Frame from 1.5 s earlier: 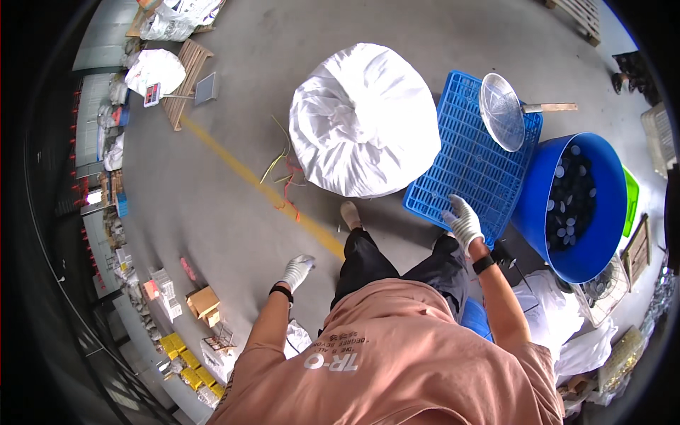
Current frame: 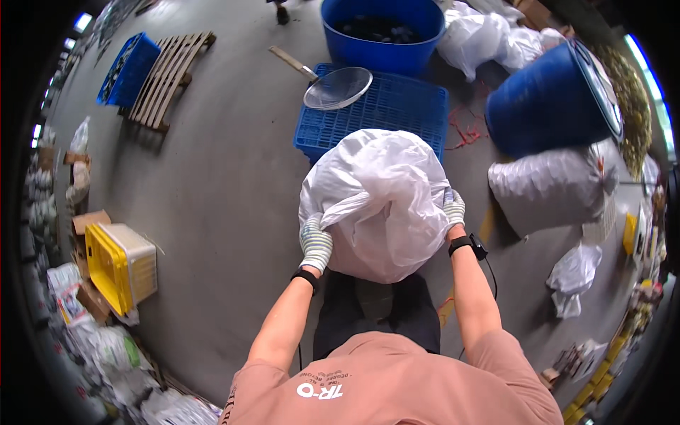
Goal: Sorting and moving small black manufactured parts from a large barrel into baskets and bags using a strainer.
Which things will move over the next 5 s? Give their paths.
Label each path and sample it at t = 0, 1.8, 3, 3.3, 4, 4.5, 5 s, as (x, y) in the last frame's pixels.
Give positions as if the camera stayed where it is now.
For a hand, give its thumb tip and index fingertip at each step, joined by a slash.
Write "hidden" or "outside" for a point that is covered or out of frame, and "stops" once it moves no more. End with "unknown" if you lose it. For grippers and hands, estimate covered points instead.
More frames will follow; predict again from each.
large white woven sack: (376, 204) (474, 49) (406, 17) outside (418, 76) (397, 86) (415, 52)
left hand: (326, 226)/(326, 218) outside (351, 45)/(333, 53) (443, 41)/(395, 52) (486, 224)/(459, 212) (484, 193)/(459, 202) (440, 164)/(408, 184)
right hand: (451, 191)/(446, 194) (557, 32)/(547, 45) outside outside outside outside outside

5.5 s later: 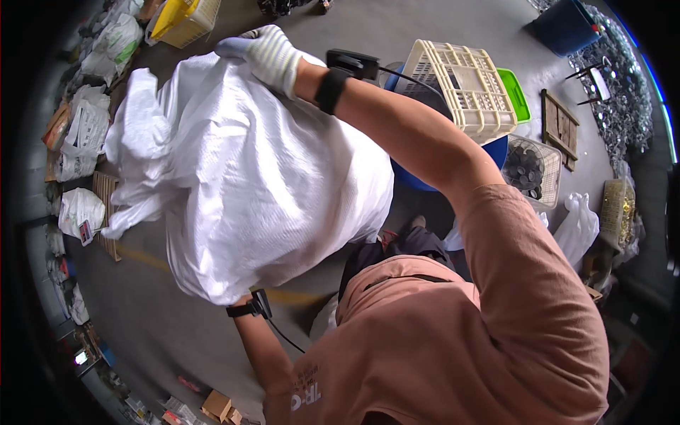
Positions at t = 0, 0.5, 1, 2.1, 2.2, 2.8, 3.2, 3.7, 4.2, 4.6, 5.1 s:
large white woven sack: (260, 178) (321, 132) (315, 137) (396, 127) stops
beige slotted plastic crate: (459, 90) (459, 90) (459, 90) (459, 90) (459, 90) (464, 119) (488, 114) (467, 108) (460, 106) (468, 98) (467, 112)
left hand: (206, 254)/(201, 241) (231, 212)/(221, 203) (199, 247)/(188, 239) (428, 228)/(427, 223) (449, 174)/(451, 170) (429, 125)/(420, 138) (441, 134)/(432, 129) (446, 113)/(435, 109) (426, 95)/(417, 115) (436, 97)/(431, 112) (439, 117)/(438, 130)
right hand: (222, 55)/(223, 58) (388, 41)/(380, 51) (370, 71)/(364, 89) (527, 114)/(527, 112) (518, 99)/(518, 102) (502, 136)/(498, 125) (523, 153)/(517, 141) (565, 229)/(562, 236) (494, 95)/(488, 98) (488, 95)/(493, 95) (484, 113)/(486, 110)

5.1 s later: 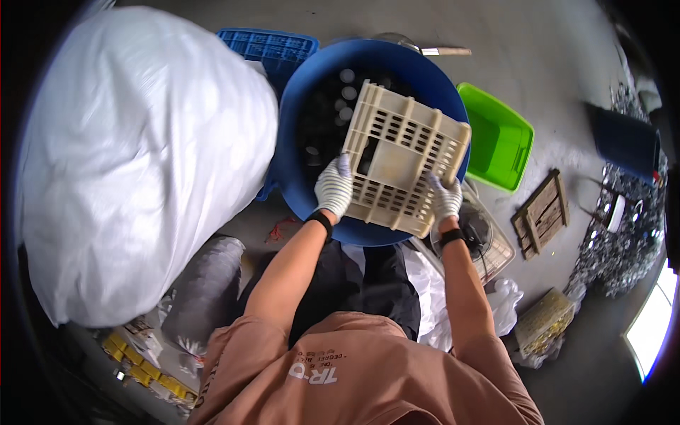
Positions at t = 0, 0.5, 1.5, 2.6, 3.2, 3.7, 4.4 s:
beige slotted plastic crate: (404, 159) (403, 154) (435, 198) (407, 147) (454, 188) (426, 156) (449, 152)
left hand: (344, 153)/(343, 162) (332, 177)/(333, 187) (342, 232)/(358, 224) (374, 169)/(349, 168) (414, 211)/(387, 202) (392, 173)/(371, 171) (423, 163)/(392, 157)
right hand: (429, 173)/(439, 168) (452, 166)/(462, 154) (491, 194)/(510, 170) (436, 158)/(446, 154) (491, 205)/(504, 198) (462, 166)/(468, 166) (493, 186)/(488, 182)

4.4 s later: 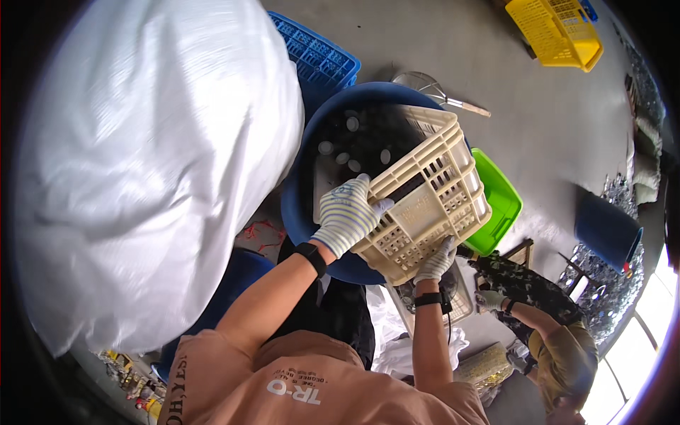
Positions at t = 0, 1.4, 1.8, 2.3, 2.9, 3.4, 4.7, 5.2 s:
beige slotted plastic crate: (416, 197) (386, 198) (424, 224) (372, 193) (388, 204) (371, 186) (386, 209) (396, 232)
left hand: (390, 200)/(367, 188) (344, 206)/(336, 203) (382, 244)/(357, 236) (327, 199)/(302, 184) (332, 209)/(327, 205) (322, 191)/(317, 187) (341, 212)/(335, 203) (348, 238)/(339, 222)
right hand: (451, 235)/(449, 231) (427, 206)/(425, 207) (474, 250)/(466, 245) (416, 215)/(416, 213) (444, 227)/(443, 231) (410, 224)/(419, 223) (409, 228)/(420, 224) (440, 263)/(447, 256)

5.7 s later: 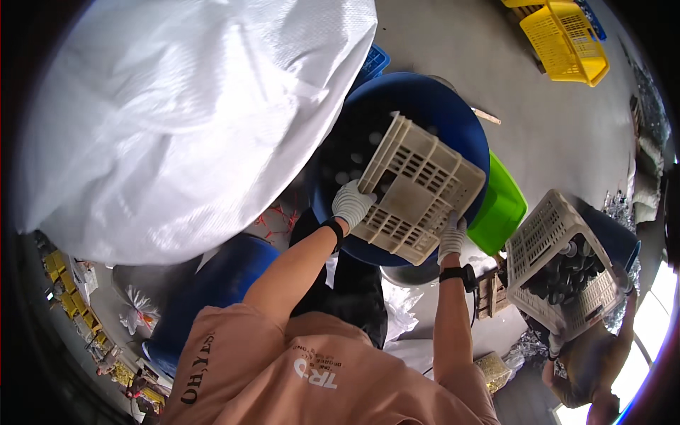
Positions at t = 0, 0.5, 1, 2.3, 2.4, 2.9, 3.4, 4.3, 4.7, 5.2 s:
beige slotted plastic crate: (416, 191) (431, 186) (406, 185) (413, 233) (422, 229) (422, 213) (420, 213) (401, 199) (434, 245) (404, 218)
left hand: (375, 194)/(368, 184) (396, 194)/(380, 187) (366, 191)/(356, 184) (348, 251)/(344, 243) (359, 249)/(352, 238) (388, 204)/(378, 184) (383, 209)/(378, 197) (360, 196)/(353, 183) (379, 248)/(373, 233) (359, 204)/(356, 193)
right hand: (457, 211)/(454, 209) (482, 218)/(473, 213) (443, 202)/(436, 201) (476, 278)/(478, 267) (484, 273)/(483, 261) (442, 246)/(451, 247) (447, 243)/(446, 240) (437, 219)/(435, 221) (464, 281)/(461, 276) (432, 245)/(432, 243)

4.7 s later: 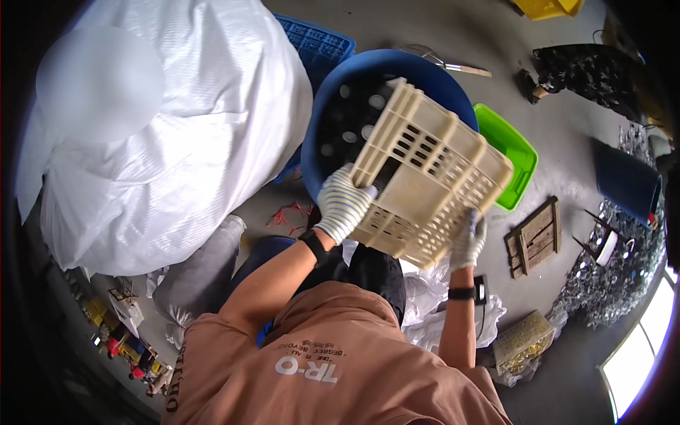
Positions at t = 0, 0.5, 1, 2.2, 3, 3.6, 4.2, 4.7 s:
beige slotted plastic crate: (428, 175) (401, 163) (422, 174) (431, 151) (401, 146) (406, 129) (443, 123) (430, 120)
left hand: (371, 185)/(364, 174) (354, 159)/(350, 150) (375, 184)/(372, 172) (387, 159)/(379, 148) (356, 166)/(350, 159) (377, 183)/(373, 179) (397, 133)/(389, 125) (393, 118)/(386, 111)
right hand: (472, 209)/(470, 206) (436, 183)/(438, 183) (473, 199)/(469, 196) (490, 182)/(483, 178) (451, 156)/(451, 154) (473, 124)/(484, 120) (495, 147)/(497, 148) (462, 140)/(463, 142)

